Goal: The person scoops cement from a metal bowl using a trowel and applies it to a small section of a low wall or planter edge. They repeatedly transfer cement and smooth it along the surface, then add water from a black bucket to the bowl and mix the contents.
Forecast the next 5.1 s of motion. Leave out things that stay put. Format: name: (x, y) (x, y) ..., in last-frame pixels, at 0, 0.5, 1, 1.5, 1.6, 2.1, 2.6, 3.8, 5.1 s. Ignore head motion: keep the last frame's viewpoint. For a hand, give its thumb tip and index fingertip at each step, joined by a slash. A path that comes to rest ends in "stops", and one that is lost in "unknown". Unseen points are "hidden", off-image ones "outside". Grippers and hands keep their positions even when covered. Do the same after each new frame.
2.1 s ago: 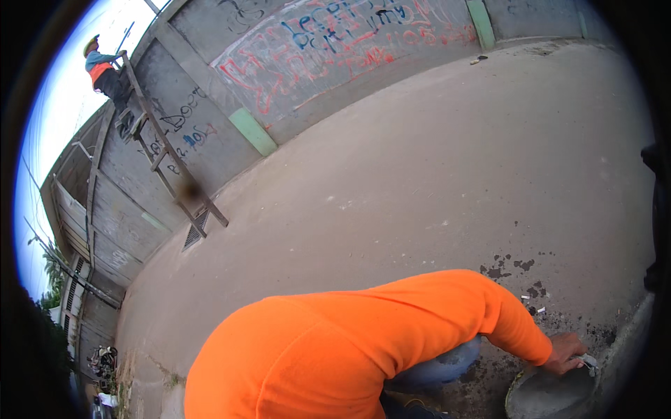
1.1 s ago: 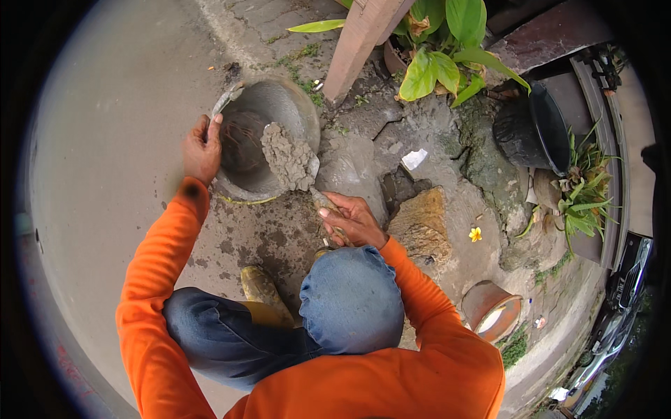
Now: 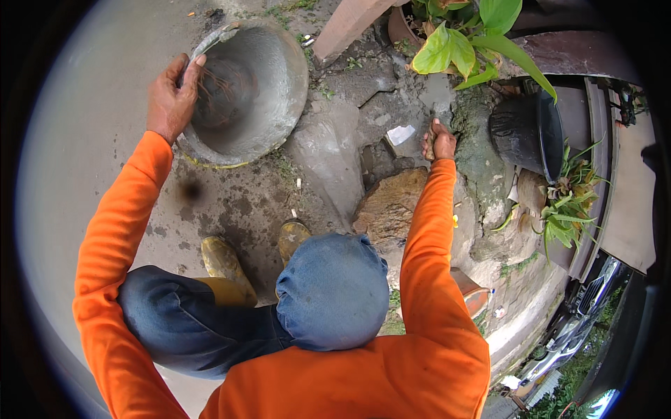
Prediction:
wooden-handled trowel: (436, 108) (430, 115) (435, 108) (439, 107) (430, 103) (442, 103) (441, 100) (405, 93) (383, 120)
left hand: (201, 58)/(186, 78) (201, 57)/(184, 77) (218, 55)/(202, 71) (223, 58)/(206, 74) (226, 56)/(209, 70) (219, 54)/(202, 70) (227, 52)/(218, 70) (232, 50)/(209, 68) (229, 50)/(209, 67)
right hand: (434, 120)/(429, 124) (430, 127)/(414, 132) (437, 119)/(424, 132) (442, 123)/(436, 139) (435, 118)/(437, 129) (450, 117)/(440, 133) (448, 108)/(440, 122) (412, 115)/(419, 126) (383, 135)/(365, 154)

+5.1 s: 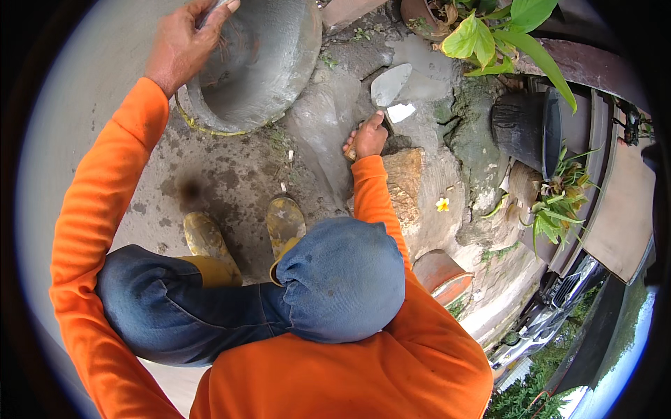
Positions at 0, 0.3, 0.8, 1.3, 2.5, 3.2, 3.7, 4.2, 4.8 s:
grey cement-coated bowl: (248, 62) (250, 60) (248, 57) (246, 60) (253, 64) (254, 63) (243, 59) (206, 50) (205, 51)
wooden-handled trowel: (385, 96) (401, 92) (415, 83) (433, 68) (381, 93) (388, 89) (436, 79) (354, 86) (354, 106)
left hand: (233, 4)/(206, 23) (234, 3)/(206, 20) (230, 1)/(207, 17) (230, 7)/(209, 27) (252, 7)/(222, 24) (247, 11)/(223, 24) (227, 8)/(206, 23) (152, 22)/(141, 45) (150, 25)/(140, 47)
right hand: (384, 111)/(362, 129) (407, 118)/(392, 140) (414, 104)/(416, 120) (436, 78)/(423, 94) (390, 113)/(380, 139) (408, 113)/(421, 116) (436, 98)/(437, 117) (386, 107)/(402, 135) (368, 130)/(385, 162)

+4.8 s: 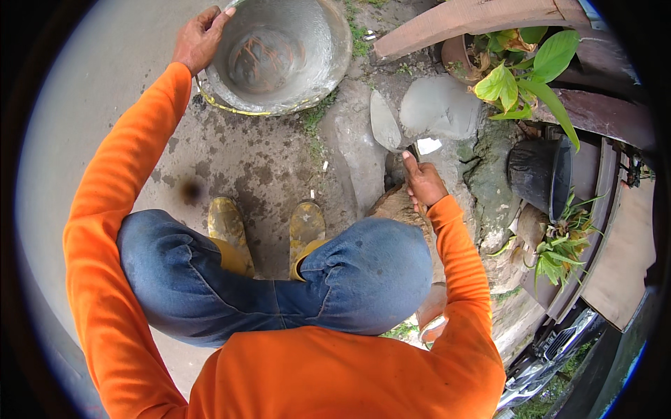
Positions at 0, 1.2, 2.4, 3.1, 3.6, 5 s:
grey cement-coated bowl: (273, 51) (279, 54) (303, 61) (313, 71) (308, 69) (302, 50)
wooden-handled trowel: (391, 131) (463, 127) (390, 118) (401, 107) (464, 146) (378, 132)
left hand: (230, 11)/(214, 29) (236, 6)/(218, 22) (291, 10)/(267, 19) (304, 19)/(279, 25) (301, 19)/(281, 23) (285, 3)/(259, 14)
right hand: (400, 155)/(411, 186) (465, 138)/(464, 156) (397, 137)/(396, 163) (405, 126)/(391, 146) (448, 188)/(439, 201) (392, 152)/(394, 169)

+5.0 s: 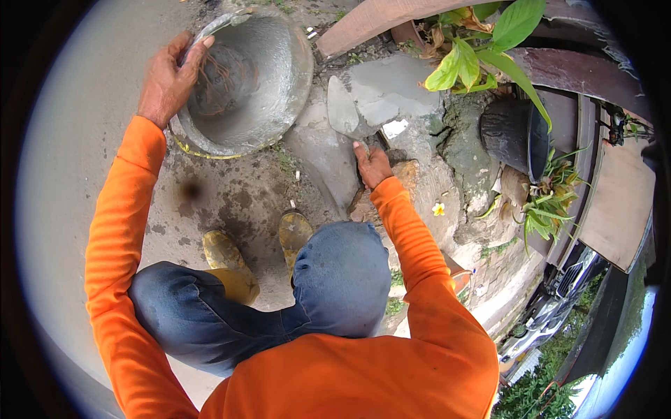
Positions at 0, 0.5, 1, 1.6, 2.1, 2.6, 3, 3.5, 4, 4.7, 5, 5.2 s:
grey cement-coated bowl: (240, 83) hidden hidden outside (564, 393) (605, 264) (559, 203) (386, 199) (253, 216) (251, 230) stops
wooden-handled trowel: (345, 116) (299, 176) (230, 284) (230, 284) (230, 284) (230, 284) (230, 284) (230, 284) (230, 284) (257, 199) (255, 208) (283, 209)
black plastic bucket: (515, 136) (515, 136) (515, 136) (515, 136) (515, 136) (515, 136) (516, 135) (521, 236) (416, 328) (369, 333) (387, 308) (390, 310)
left hand: (207, 40)/(186, 59) (84, 148)/(77, 210) unknown
right hand: (359, 145)/(365, 159) (392, 301)/(400, 267) (414, 399)/(414, 390) (435, 359)/(437, 355) (477, 301)/(477, 300) (533, 193)/(505, 200) (506, 171)/(503, 164) (541, 258)/(538, 247) (476, 300)/(475, 260) (442, 272)/(441, 242) (453, 263)/(453, 240) (451, 259)/(452, 242)

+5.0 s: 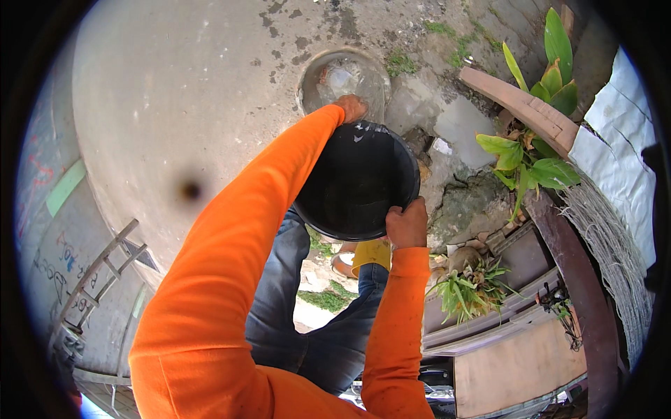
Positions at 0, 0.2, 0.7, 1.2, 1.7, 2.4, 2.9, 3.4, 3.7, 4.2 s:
grey cement-coated bowl: (343, 87) (343, 87) (343, 86) (342, 89) (346, 95) (357, 100) (353, 99) (363, 165) outside outside
wooden-handled trowel: (342, 86) (352, 103) (352, 103) (352, 103) (352, 103) (352, 103) (352, 103) (352, 103) (369, 195) (396, 142)
black plastic bucket: (356, 180) (353, 187) (330, 169) (357, 180) (360, 198) (459, 248) (505, 243) (512, 261) stops
left hand: (367, 111)/(361, 110) (343, 121)/(340, 120) (318, 96)/(317, 95) (332, 105)/(330, 102) (346, 124)/(347, 125) (337, 122)/(334, 127) (319, 107)/(321, 112) (301, 159)/(296, 151) (283, 260)/(280, 255) (207, 367)/(195, 340)
right hand: (399, 209)/(410, 204) (399, 210)/(407, 208) (371, 178)/(381, 178) (400, 179)/(408, 182) (399, 194)/(403, 196) (437, 274)/(445, 269) (483, 255)/(475, 244) (405, 203)/(432, 194) (385, 275)/(408, 253) (437, 408)/(427, 399)

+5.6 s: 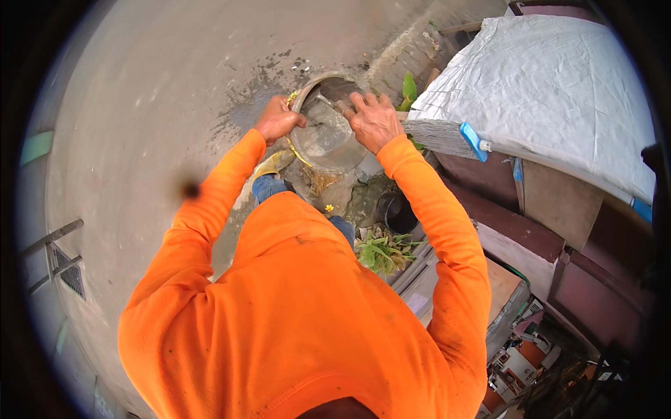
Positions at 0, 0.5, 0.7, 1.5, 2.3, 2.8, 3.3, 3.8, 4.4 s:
grey cement-coated bowl: (331, 124) (349, 123) (347, 129) (360, 136) (357, 140) (340, 142) (351, 142) (339, 137) (341, 133)
wooden-handled trowel: (332, 104) (351, 141) (329, 151) (351, 122) (335, 158) (328, 163) (335, 131) (320, 154) (337, 154)
left hand: (300, 124)/(299, 118) (321, 122)/(325, 110) (323, 129)/(327, 119) (332, 142)/(335, 136) (333, 136)/(337, 127) (314, 143)/(317, 135) (324, 144)/(328, 137) (313, 138)/(316, 130) (315, 133)/(319, 123)
right hand: (357, 118)/(354, 115) (370, 170)/(373, 161) (358, 171)/(358, 164) (370, 143)/(372, 137) (355, 175)/(361, 170) (352, 182)/(359, 177) (352, 154)/(358, 148) (352, 179)/(350, 170) (348, 180)/(354, 174)

